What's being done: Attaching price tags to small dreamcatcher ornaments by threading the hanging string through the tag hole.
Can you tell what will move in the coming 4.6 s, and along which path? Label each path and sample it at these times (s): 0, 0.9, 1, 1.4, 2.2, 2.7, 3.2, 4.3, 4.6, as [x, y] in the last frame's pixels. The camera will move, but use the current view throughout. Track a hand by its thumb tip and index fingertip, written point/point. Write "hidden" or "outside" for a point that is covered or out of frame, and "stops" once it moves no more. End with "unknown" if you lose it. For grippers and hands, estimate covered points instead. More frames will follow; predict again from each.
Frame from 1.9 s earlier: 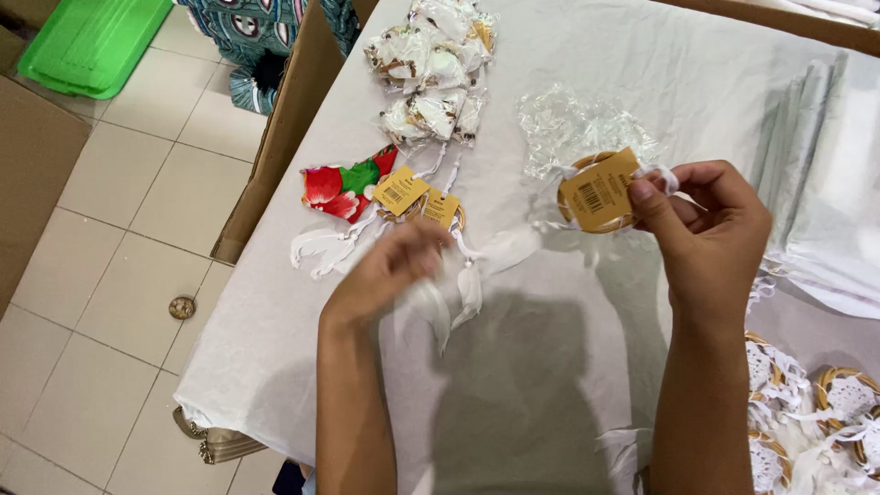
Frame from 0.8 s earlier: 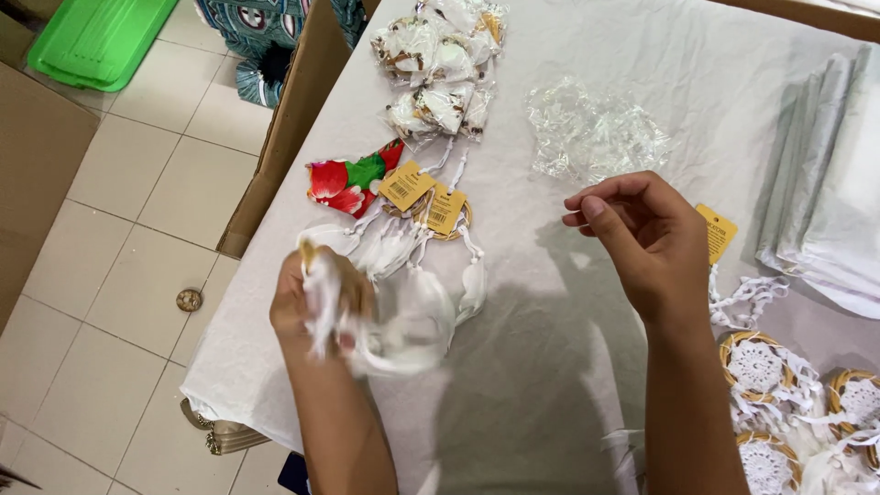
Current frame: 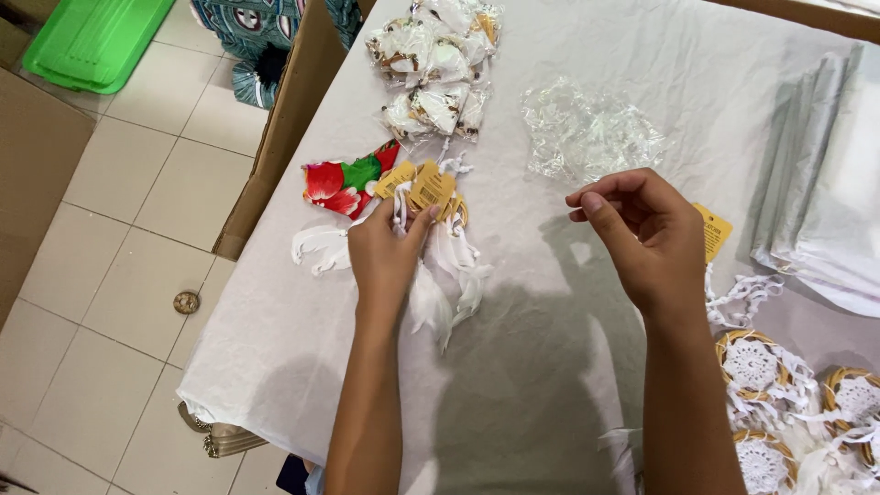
white feather dreamcatcher with yellow tag: [428, 197] [382, 227] [378, 228] [358, 232] [476, 201] stops
white crochet dreamcatcher with feathers: [751, 364] [751, 364] [751, 364] [751, 364] [760, 303] [817, 292] [851, 275] [733, 252] [740, 241]
left hand: [435, 211]/[411, 226] [394, 249]/[389, 245] [390, 250]/[387, 247] [377, 252]/[376, 251] [687, 314]/[645, 294] [712, 309]/[714, 292] [702, 268]/[699, 256] [635, 234]/[641, 209] [661, 242]/[647, 222]
right hand: [583, 198]/[587, 196] [485, 316]/[510, 348] [474, 326]/[504, 358] [454, 361]/[485, 383] [489, 283]/[509, 313] [500, 280]/[521, 310] [503, 271]/[521, 303] [651, 271]/[654, 258] [680, 262]/[675, 260]

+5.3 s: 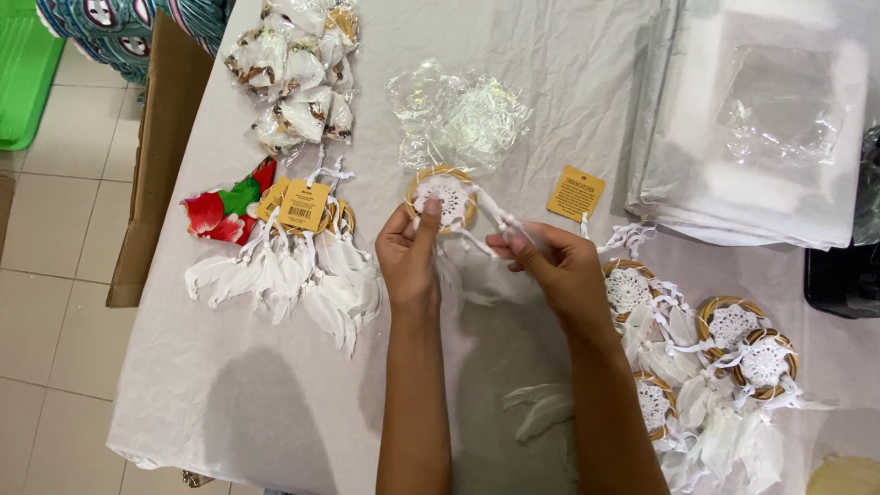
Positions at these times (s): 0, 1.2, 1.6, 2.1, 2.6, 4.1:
white crochet dreamcatcher with feathers: [443, 199] [451, 209] [468, 211] [430, 196] [426, 193] [561, 225]
left hand: [434, 194]/[433, 192] [449, 202]/[442, 205] [463, 207]/[458, 201] [424, 193]/[422, 189] [420, 191]/[414, 185] [488, 263]/[495, 255]
right hand: [511, 238]/[503, 228] [639, 211]/[609, 217] [498, 247]/[500, 226] [484, 268]/[483, 253] [500, 299]/[496, 298] [573, 212]/[578, 226]

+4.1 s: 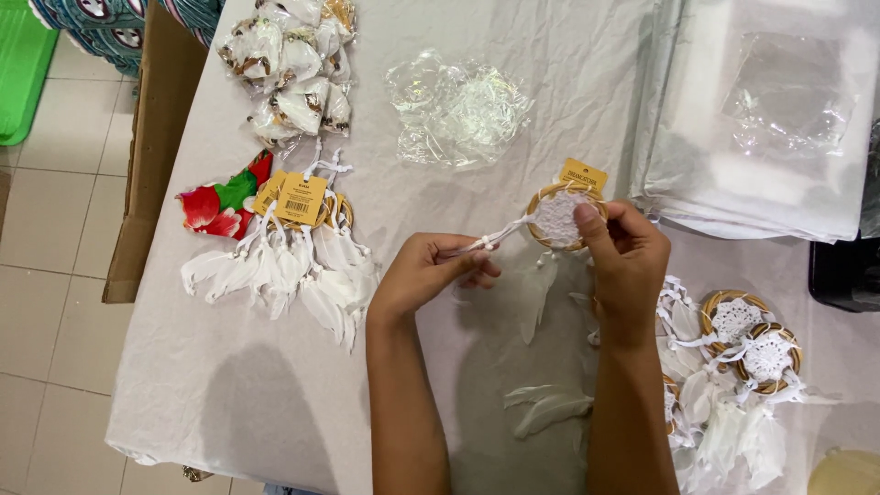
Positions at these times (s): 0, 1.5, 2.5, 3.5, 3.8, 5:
white crochet dreamcatcher with feathers: [564, 217] [532, 219] [460, 218] [479, 212] [472, 211] [483, 212]
left hand: [490, 257]/[496, 248] [466, 205]/[461, 186] [436, 197]/[446, 198] [456, 201]/[458, 196] [449, 201]/[450, 200] [468, 201]/[466, 199]
right hand: [577, 204]/[581, 218] [546, 209]/[549, 220] [512, 241]/[505, 234] [482, 279]/[476, 273] [485, 307]/[487, 345] [537, 226]/[546, 197]

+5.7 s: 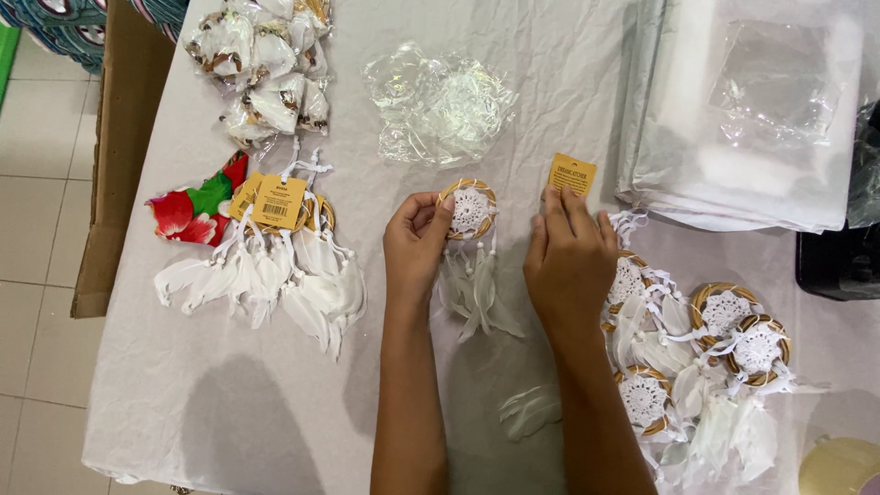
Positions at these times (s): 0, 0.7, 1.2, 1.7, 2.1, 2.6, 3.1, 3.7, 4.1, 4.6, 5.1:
white crochet dreamcatcher with feathers: [466, 209] [467, 211] [467, 208] [466, 212] [466, 210] [464, 210] [473, 215] [469, 212] [471, 218] [475, 214] [486, 213]
yellow price tag: [569, 180] [555, 181] [565, 179] [558, 187] [545, 194] [567, 189] [511, 201] [473, 205] [480, 215] [485, 213] [473, 220]
left hand: [452, 200]/[449, 196] [452, 200]/[449, 198] [452, 200]/[449, 198] [451, 200]/[450, 197] [451, 199]/[449, 197] [450, 200]/[448, 198] [459, 202]/[461, 192] [464, 199]/[460, 187] [470, 208]/[461, 193] [463, 194]/[468, 188] [469, 199]/[468, 189]
right hand: [536, 218]/[545, 187] [531, 225]/[528, 201] [552, 215]/[556, 191] [548, 223]/[555, 203] [557, 216]/[563, 213] [570, 212]/[585, 202] [548, 210]/[541, 202] [477, 237]/[477, 234] [512, 215]/[527, 206] [500, 225]/[503, 229] [491, 231]/[494, 238]

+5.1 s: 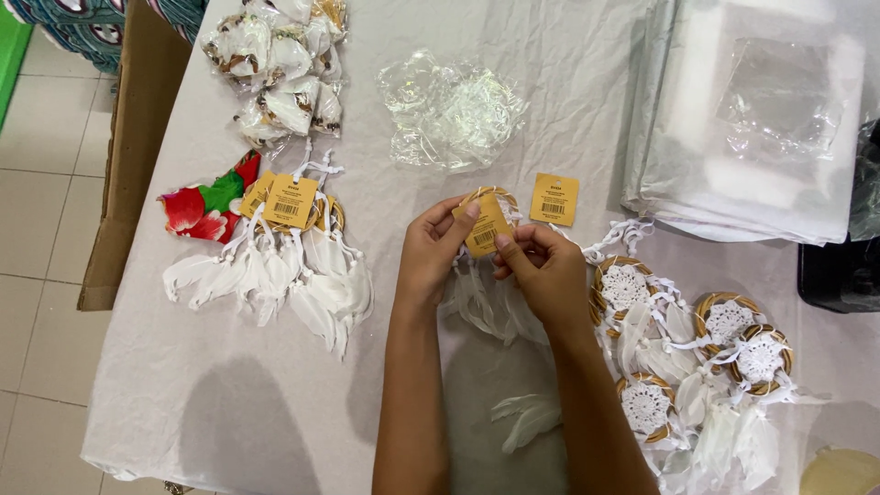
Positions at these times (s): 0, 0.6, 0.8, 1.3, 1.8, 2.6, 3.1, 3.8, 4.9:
white crochet dreamcatcher with feathers: [495, 217] [485, 219] [483, 221] [488, 223] [493, 227] [495, 230] [493, 240] stops
white knotted hanging string: hidden hidden [607, 237] [573, 234] [615, 211] [546, 210] [514, 215] [514, 225] [506, 236]
left hand: [478, 203]/[477, 193] [464, 207]/[459, 194] [463, 209]/[458, 195] [470, 212]/[465, 198] [480, 215]/[477, 202] [476, 216]/[468, 207] [531, 243]/[523, 221] [514, 227]/[508, 225] [502, 219]/[502, 218]
right hand: [499, 235]/[501, 243] [549, 219]/[556, 232] [595, 232]/[596, 234] [570, 241]/[575, 239] [623, 211]/[628, 209] [563, 227]/[569, 220] [532, 235]/[537, 220] [518, 247]/[532, 240] [502, 267]/[514, 256]

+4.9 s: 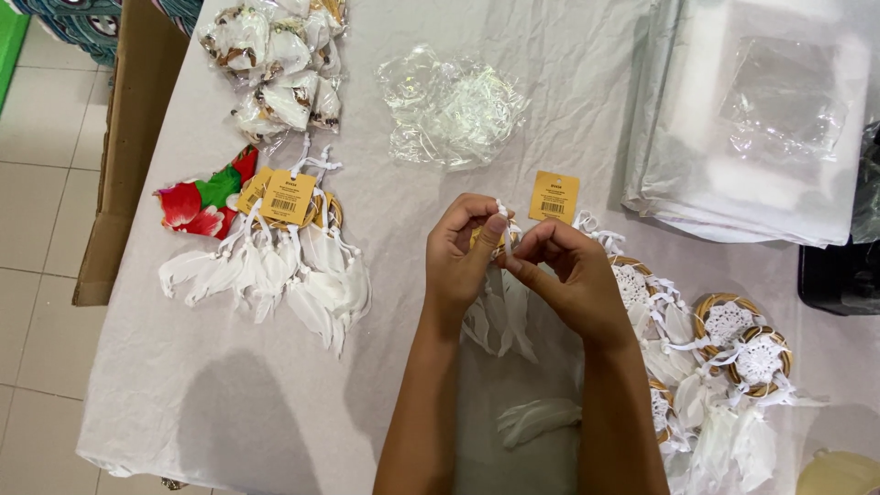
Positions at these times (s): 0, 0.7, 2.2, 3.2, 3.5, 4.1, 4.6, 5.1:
yellow price tag: [484, 238] [484, 238] [484, 229] [498, 232] [498, 230] [502, 229] [505, 229] [510, 231]
white knotted hanging string: [507, 232] [486, 222] [526, 228] [528, 230] [544, 219] [536, 220] [524, 220] [521, 222]
left hand: [503, 216]/[504, 215] [460, 206]/[460, 202] [500, 255]/[459, 217] [492, 226]/[487, 210] [490, 225]/[483, 206] [491, 222]/[485, 208] [497, 223]/[491, 212] [509, 231]/[505, 217]
right hand: [502, 264]/[514, 253] [524, 253]/[521, 244] [524, 232]/[525, 226] [525, 232]/[524, 228] [545, 221]/[542, 214] [531, 221]/[538, 214] [524, 221]/[530, 218] [522, 221]/[532, 220]

